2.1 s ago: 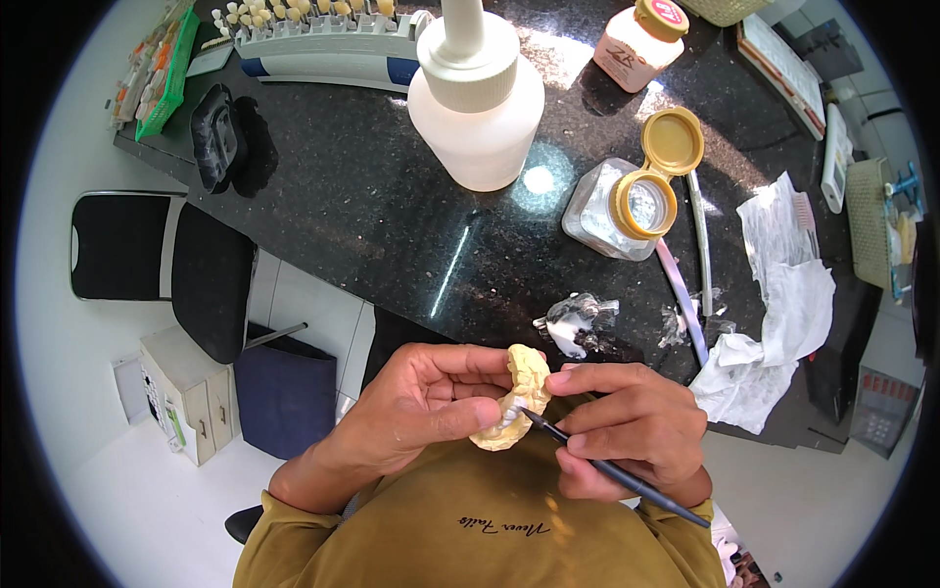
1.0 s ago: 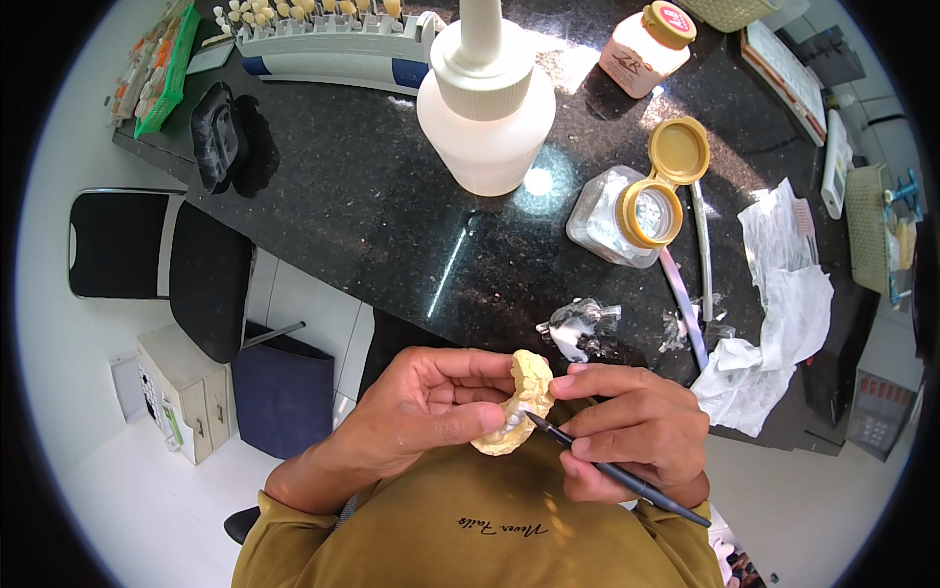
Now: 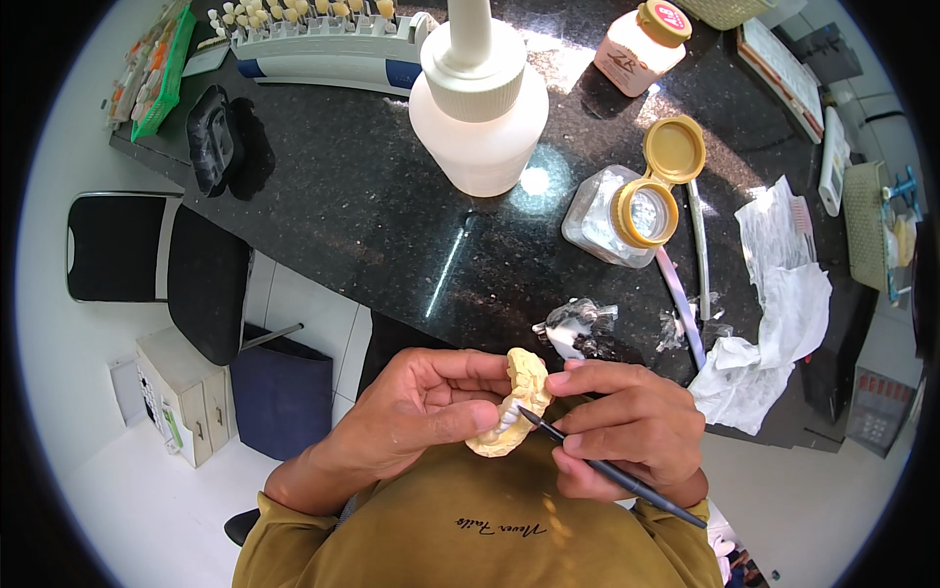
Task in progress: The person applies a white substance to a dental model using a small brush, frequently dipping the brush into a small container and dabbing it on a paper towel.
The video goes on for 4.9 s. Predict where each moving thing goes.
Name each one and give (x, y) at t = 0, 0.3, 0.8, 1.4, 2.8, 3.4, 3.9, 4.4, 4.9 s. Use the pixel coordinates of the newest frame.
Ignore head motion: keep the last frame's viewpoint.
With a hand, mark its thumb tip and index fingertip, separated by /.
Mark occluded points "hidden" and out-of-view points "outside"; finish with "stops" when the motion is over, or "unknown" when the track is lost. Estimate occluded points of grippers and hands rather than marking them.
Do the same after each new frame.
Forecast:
yellow dental model: (520, 406) (520, 405) (520, 414) (519, 421) (501, 408) (501, 407) (502, 406) (510, 406) (511, 407)
small black-handled brush: (613, 472) (612, 471) (614, 477) (611, 482) (660, 438) (656, 432) (648, 439) (600, 477) (595, 474)
left hand: (494, 412)/(524, 370) (493, 412)/(523, 369) (493, 423)/(524, 375) (496, 431)/(518, 377) (478, 416)/(519, 365) (470, 417)/(520, 372) (475, 409)/(520, 369) (479, 417)/(516, 371) (480, 420)/(515, 369)

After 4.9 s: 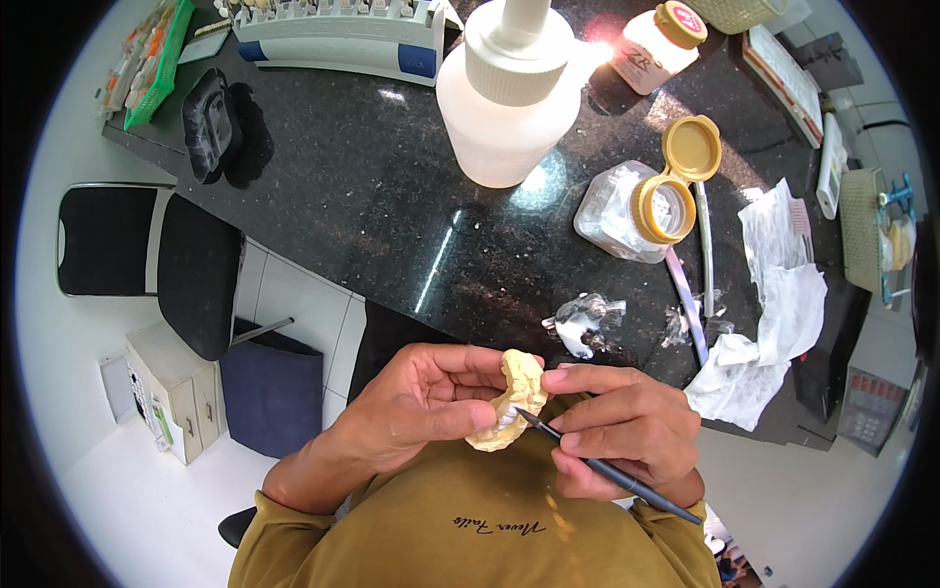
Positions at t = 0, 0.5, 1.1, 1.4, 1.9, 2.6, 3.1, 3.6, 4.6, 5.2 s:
right hand: (549, 444)/(572, 431) (551, 446)/(572, 431) (549, 445)/(570, 430) (547, 443)/(568, 431) (546, 446)/(568, 432) (549, 443)/(567, 428) (551, 443)/(571, 428) (549, 443)/(572, 428) (550, 446)/(573, 431) (569, 449)/(595, 436)

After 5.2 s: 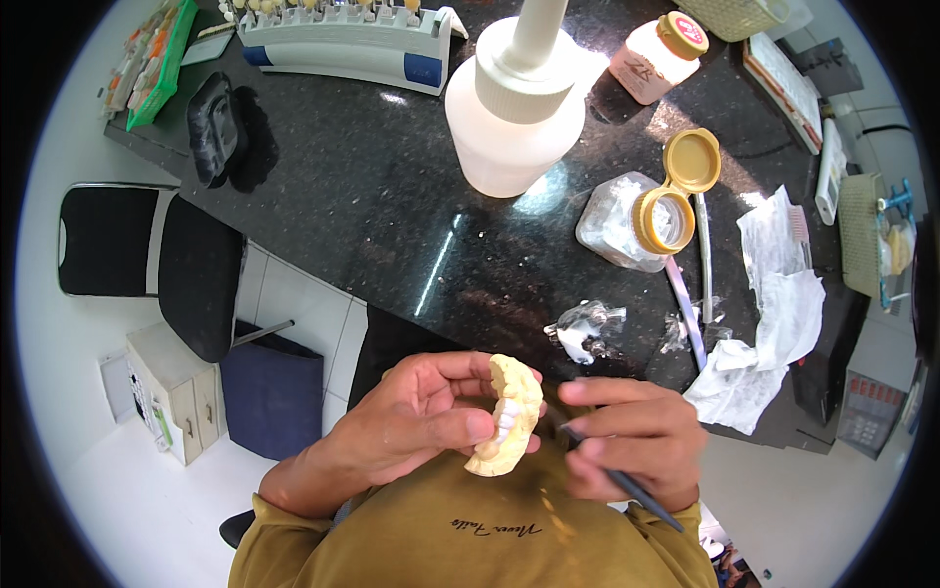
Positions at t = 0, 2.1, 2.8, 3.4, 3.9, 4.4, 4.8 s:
small black-handled brush: (618, 476) (603, 474) stops
right hand: (568, 452)/(594, 440) (545, 448)/(570, 436) (545, 451)/(570, 439) (543, 447)/(569, 432) (541, 450)/(567, 435) (548, 449)/(575, 434) (540, 446)/(566, 431)

